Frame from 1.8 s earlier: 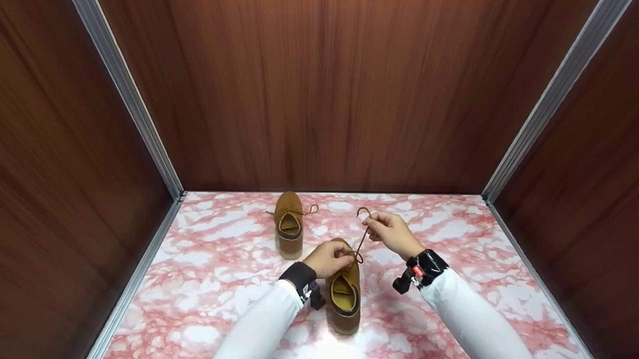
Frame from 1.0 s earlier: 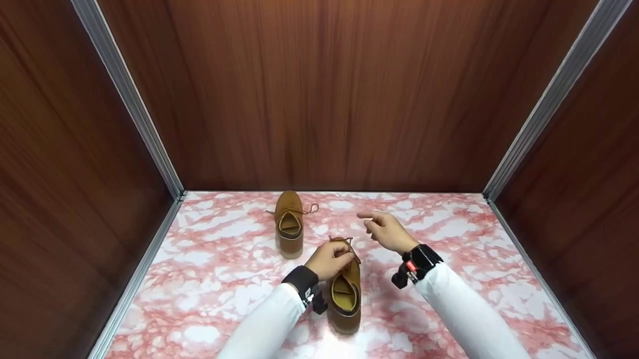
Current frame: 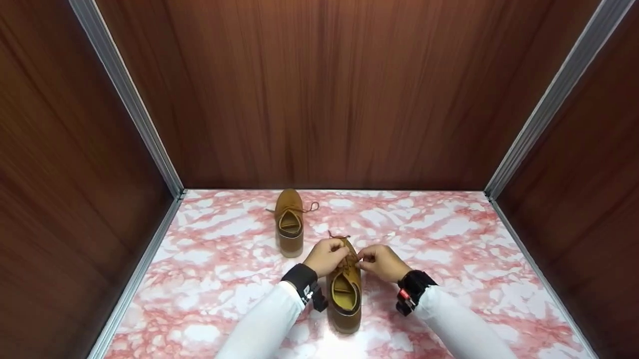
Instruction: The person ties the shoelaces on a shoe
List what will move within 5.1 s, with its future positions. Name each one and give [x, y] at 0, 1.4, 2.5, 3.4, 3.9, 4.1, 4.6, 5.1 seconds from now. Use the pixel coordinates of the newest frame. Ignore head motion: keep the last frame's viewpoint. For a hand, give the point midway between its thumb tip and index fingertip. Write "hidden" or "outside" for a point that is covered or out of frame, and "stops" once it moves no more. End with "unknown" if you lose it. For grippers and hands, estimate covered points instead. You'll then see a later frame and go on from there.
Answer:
left hand: [350, 250] [348, 246] [347, 246] [340, 252] [338, 257] stops
right hand: [360, 262] [376, 249] [362, 257] [365, 262] [371, 254] [365, 255] [357, 262] [362, 262]

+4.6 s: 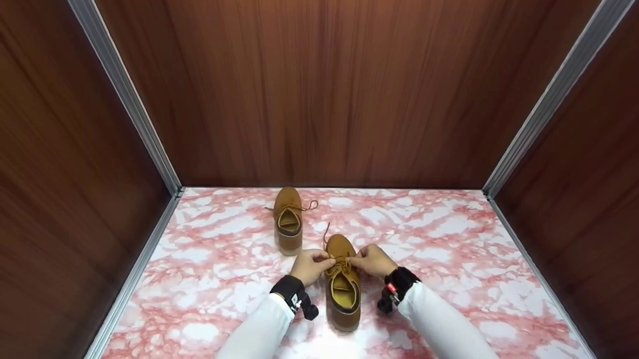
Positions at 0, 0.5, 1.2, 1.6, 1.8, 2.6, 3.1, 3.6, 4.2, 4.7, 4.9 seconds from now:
left hand: [339, 258] [339, 257] [342, 251] [343, 248] [342, 248] [343, 246] [342, 240] [334, 230] [333, 229] [329, 232] [327, 233]
right hand: [357, 260] [362, 260] [375, 226] [380, 218] [378, 218] [374, 223] [370, 223] [371, 226] [376, 224] stops

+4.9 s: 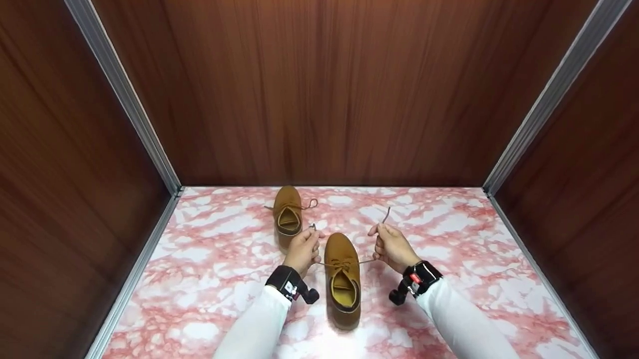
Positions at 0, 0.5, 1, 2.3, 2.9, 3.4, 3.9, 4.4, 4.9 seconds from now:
left hand: [327, 232] [323, 236] [321, 242] [322, 248] [320, 266] [322, 261] stops
right hand: [379, 226] [384, 229] [386, 238] [378, 249] [384, 248] [385, 241] [382, 227] [348, 226] [355, 246]

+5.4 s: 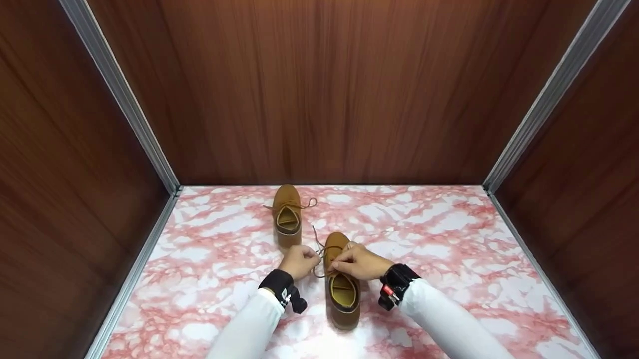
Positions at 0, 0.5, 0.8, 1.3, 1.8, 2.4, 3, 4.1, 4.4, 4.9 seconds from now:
brown shoelace: [330, 257] [329, 257] [329, 256] [333, 255] [335, 256] [333, 257] [333, 256] [345, 265] [344, 266] [341, 261]
left hand: [324, 257] [325, 256] [326, 257] [321, 251] [320, 248] [322, 253] [316, 252] [347, 268] [344, 273] [332, 259]
right hand: [336, 264] [338, 270] [341, 275] [348, 258] [353, 256] [352, 253] [357, 252] stops

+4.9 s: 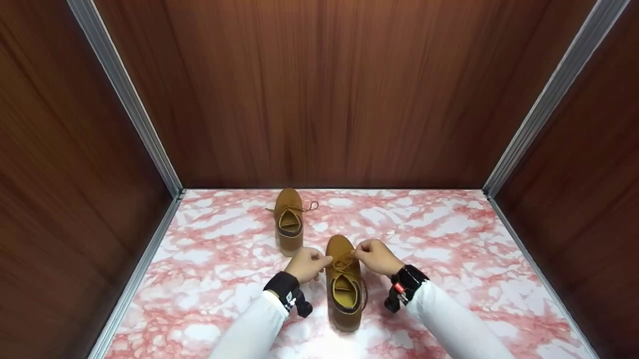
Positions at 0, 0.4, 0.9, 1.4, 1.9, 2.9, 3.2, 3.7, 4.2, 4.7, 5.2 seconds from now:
left hand: [333, 261] [339, 268] [347, 262] [347, 265] [346, 264] [343, 263] stops
right hand: [360, 253] [361, 253] [360, 251] [355, 246] [361, 260] [357, 271] [357, 271] [359, 267] [357, 268] [362, 267] [356, 265]

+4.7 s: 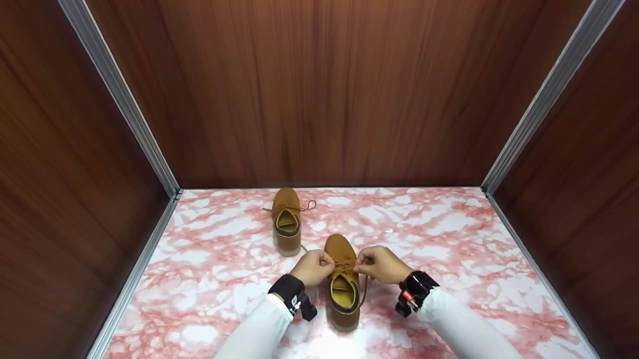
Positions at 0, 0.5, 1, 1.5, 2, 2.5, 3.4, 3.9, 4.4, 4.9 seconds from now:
right hand: [360, 267] [354, 265] [347, 263] [350, 262] [350, 261] [352, 262] [351, 263] [357, 265] [362, 272] [360, 278]

